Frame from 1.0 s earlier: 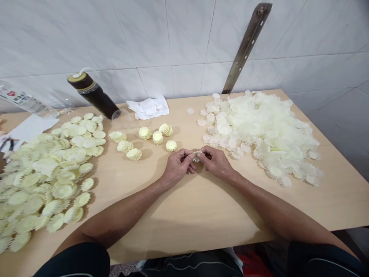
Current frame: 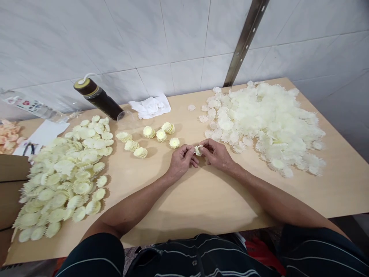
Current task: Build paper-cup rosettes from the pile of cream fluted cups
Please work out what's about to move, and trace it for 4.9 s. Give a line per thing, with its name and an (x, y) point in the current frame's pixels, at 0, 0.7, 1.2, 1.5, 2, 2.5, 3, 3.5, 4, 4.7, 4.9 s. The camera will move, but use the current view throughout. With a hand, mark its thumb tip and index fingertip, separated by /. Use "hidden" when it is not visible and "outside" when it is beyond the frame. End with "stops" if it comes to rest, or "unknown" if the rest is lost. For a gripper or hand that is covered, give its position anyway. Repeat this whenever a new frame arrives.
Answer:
right hand: (199, 147)/(201, 149) (200, 146)/(201, 150) (199, 147)/(199, 150) (201, 146)/(201, 149) (217, 131)/(217, 138) (219, 131)/(219, 134) (202, 149)/(203, 145) (199, 152)/(202, 156) (201, 149)/(205, 157) (199, 150)/(199, 149) (198, 150)/(198, 151)

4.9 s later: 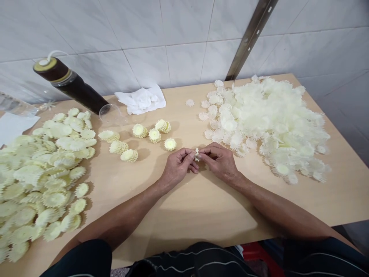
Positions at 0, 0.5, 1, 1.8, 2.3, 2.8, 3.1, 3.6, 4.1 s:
thin translucent fluted cup: hidden hidden (209, 145) (222, 135) hidden hidden hidden hidden hidden
right hand: (198, 153)/(198, 154) (200, 151)/(201, 156) (211, 139)/(213, 148) (228, 133)/(227, 131) (255, 126)/(245, 122) (196, 156)/(200, 155) (198, 154)/(199, 158) (199, 153)/(200, 154) (198, 154)/(198, 154)

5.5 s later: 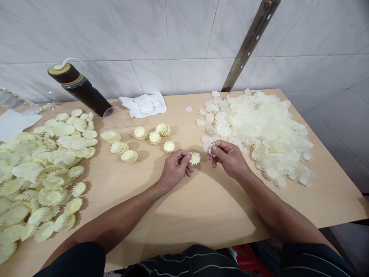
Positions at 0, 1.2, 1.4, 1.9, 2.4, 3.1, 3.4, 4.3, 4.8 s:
right hand: (211, 148)/(210, 152) (196, 160)/(197, 164) (196, 158)/(200, 166) (197, 156)/(203, 157) (198, 154)/(199, 158) (218, 143)/(217, 149) (246, 132)/(246, 128) (198, 159)/(202, 164) (201, 155)/(201, 161)

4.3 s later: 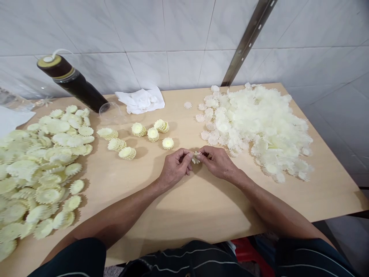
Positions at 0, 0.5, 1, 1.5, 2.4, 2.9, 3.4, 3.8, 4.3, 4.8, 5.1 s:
small stack of cream fluted cups: (195, 158) (196, 154) (196, 153) (194, 152) (193, 152) (195, 153) (195, 153) (195, 153) (191, 150) (195, 155) (196, 155)
thin translucent fluted cup: hidden hidden hidden hidden (217, 136) (213, 139) (239, 128) hidden hidden hidden hidden
left hand: (194, 153)/(193, 158) (194, 153)/(193, 157) (196, 154)/(194, 157) (195, 152)/(193, 156) (191, 150)/(188, 155) (193, 151)/(190, 155) (193, 151)/(190, 156) (193, 151)/(190, 156) (188, 148)/(187, 153) (193, 153)/(192, 156) (194, 154)/(193, 155)
right hand: (197, 155)/(201, 160) (200, 151)/(200, 157) (198, 150)/(200, 152) (195, 153)/(195, 153) (219, 136)/(218, 139) (214, 139)/(213, 142) (247, 127)/(241, 124) (220, 137)/(219, 137) (202, 152)/(203, 153) (195, 154)/(198, 154) (198, 153)/(199, 157)

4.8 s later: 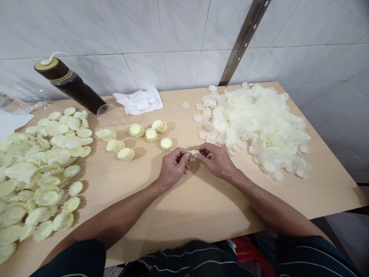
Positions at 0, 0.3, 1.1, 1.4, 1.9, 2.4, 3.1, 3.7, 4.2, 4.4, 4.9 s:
left hand: (191, 153)/(190, 156) (192, 154)/(191, 155) (190, 150)/(188, 156) (192, 152)/(191, 158) (185, 148)/(183, 155) (188, 149)/(186, 155) (190, 149)/(187, 156) (191, 152)/(190, 157) stops
right hand: (193, 154)/(196, 154) (197, 153)/(198, 157) (197, 150)/(203, 152) (194, 153)/(194, 154) (213, 134)/(216, 142) (214, 141)/(212, 145) (241, 128)/(243, 124) (192, 156)/(194, 154) (191, 158)/(196, 157) (192, 155)/(196, 159) (195, 152)/(201, 151)

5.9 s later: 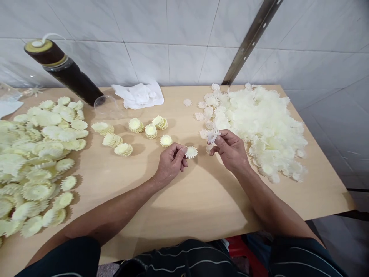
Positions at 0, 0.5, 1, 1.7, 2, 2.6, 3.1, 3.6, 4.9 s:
small stack of cream fluted cups: (191, 152) (193, 153) (193, 154) (197, 162) (200, 167) (199, 165) (199, 166) (196, 159) (195, 157)
thin translucent fluted cup: (213, 137) (216, 144) (208, 153) (206, 147) (199, 151) (198, 154) (203, 151) (212, 148) hidden
left hand: (188, 147)/(185, 154) (190, 148)/(187, 155) (191, 149)/(188, 156) (194, 155)/(193, 160) (199, 161)/(196, 165) (198, 160)/(197, 163) (198, 160)/(198, 163) (193, 153)/(192, 157) (193, 154)/(192, 158)
right hand: (216, 136)/(216, 137) (216, 146)/(216, 137) (207, 148)/(207, 143) (208, 144)/(210, 139) (202, 148)/(205, 143) (197, 153)/(197, 154) (204, 148)/(208, 145) (219, 140)/(216, 140) (198, 154)/(198, 161)

